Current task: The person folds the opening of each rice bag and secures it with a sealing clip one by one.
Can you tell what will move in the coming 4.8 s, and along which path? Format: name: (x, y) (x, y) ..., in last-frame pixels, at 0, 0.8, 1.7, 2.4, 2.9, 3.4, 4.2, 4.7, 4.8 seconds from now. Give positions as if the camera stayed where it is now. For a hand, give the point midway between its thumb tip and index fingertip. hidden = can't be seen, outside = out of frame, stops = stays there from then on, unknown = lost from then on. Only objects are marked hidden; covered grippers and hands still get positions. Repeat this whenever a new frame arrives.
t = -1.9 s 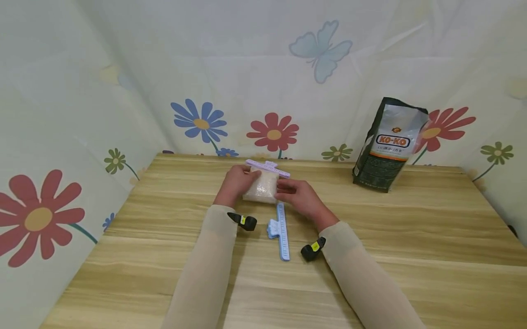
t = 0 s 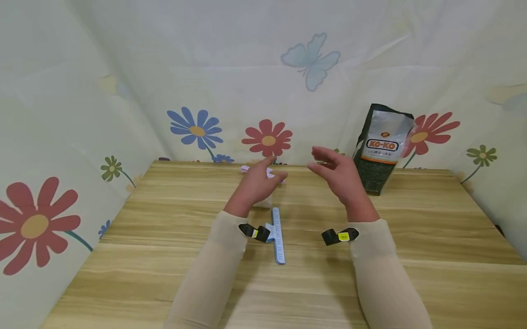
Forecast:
left hand: (276, 165) (295, 167) (315, 164) (328, 162) (338, 160) (345, 158) (355, 153) (361, 150) (361, 149)
right hand: (305, 157) (330, 146) (358, 142) (373, 140) (384, 140) (392, 142) (397, 146) (393, 146) (392, 147)

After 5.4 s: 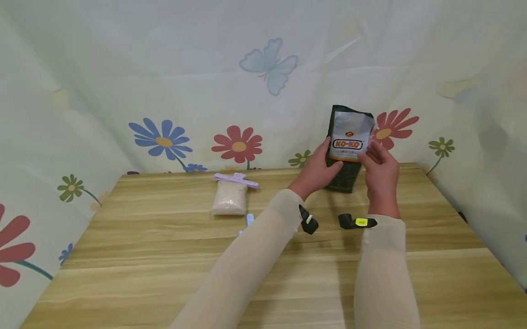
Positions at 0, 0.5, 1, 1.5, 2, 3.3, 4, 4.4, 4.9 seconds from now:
green and silver KO-KO rice bag: (348, 149) (347, 154) (344, 158) (335, 160) (326, 162) (293, 172) (284, 175) stops
left hand: (328, 149) (325, 147) (322, 149) (313, 149) (304, 151) (270, 153) (262, 159) (261, 161) (262, 164)
right hand: (358, 147) (361, 148) (358, 150) (349, 151) (340, 153) (307, 157) (301, 163) (301, 166) (302, 154)

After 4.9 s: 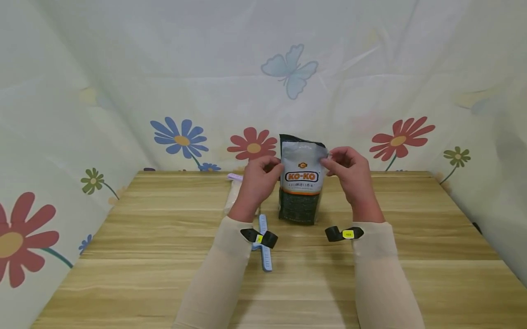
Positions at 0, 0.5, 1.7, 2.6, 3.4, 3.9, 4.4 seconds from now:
left hand: (279, 165) (277, 158) (280, 154) (278, 152) (290, 154) stops
right hand: (318, 157) (313, 155) (313, 157) (311, 160) (302, 163) (300, 158) (298, 164)

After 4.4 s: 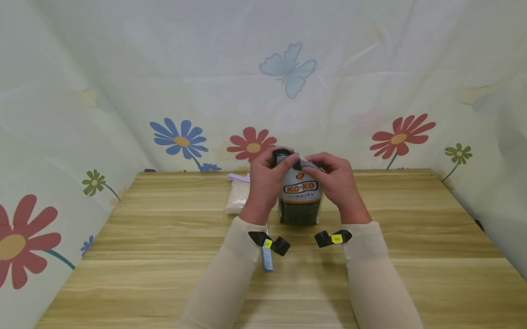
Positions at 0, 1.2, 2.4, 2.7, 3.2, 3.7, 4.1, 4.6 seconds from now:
green and silver KO-KO rice bag: (300, 188) (300, 190) (300, 189) (299, 188) (297, 187) (287, 186) (284, 185) (278, 186)
left hand: (290, 152) (290, 154) (291, 163) (293, 165) (287, 158) (278, 155) (275, 156) (270, 155)
right hand: (297, 164) (298, 165) (304, 166) (304, 165) (302, 162) (291, 162) (288, 162) (283, 163)

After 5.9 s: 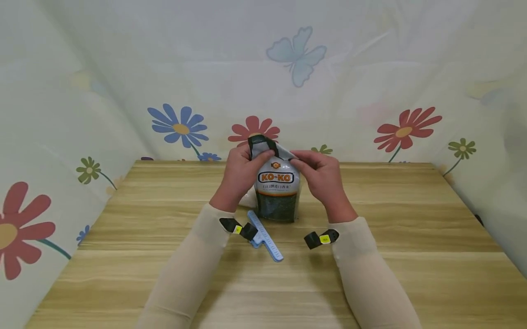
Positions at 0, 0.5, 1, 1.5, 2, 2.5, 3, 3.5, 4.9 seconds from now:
blue sealing clip: (263, 237) (263, 237) (263, 237) (263, 237) (263, 237) (261, 237) (262, 239) (267, 247) (281, 230)
right hand: (285, 157) (294, 159) (271, 205) (261, 227) (253, 232) (250, 238) (245, 240) (251, 241) (276, 223)

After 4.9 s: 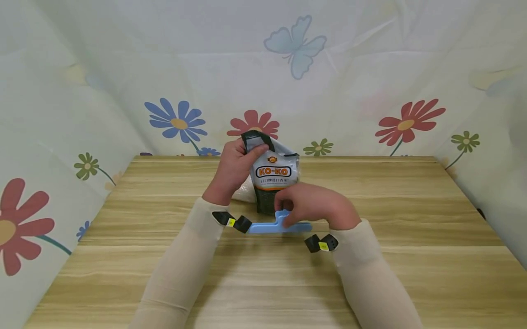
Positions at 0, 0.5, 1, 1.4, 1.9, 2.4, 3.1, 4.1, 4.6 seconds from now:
blue sealing clip: (280, 226) (286, 218) (292, 210) (293, 199) (301, 190) (308, 184) (318, 170) (325, 165) (328, 166)
right hand: (275, 219) (283, 212) (289, 205) (289, 197) (299, 190) (306, 182) (317, 172) (327, 165) (329, 166)

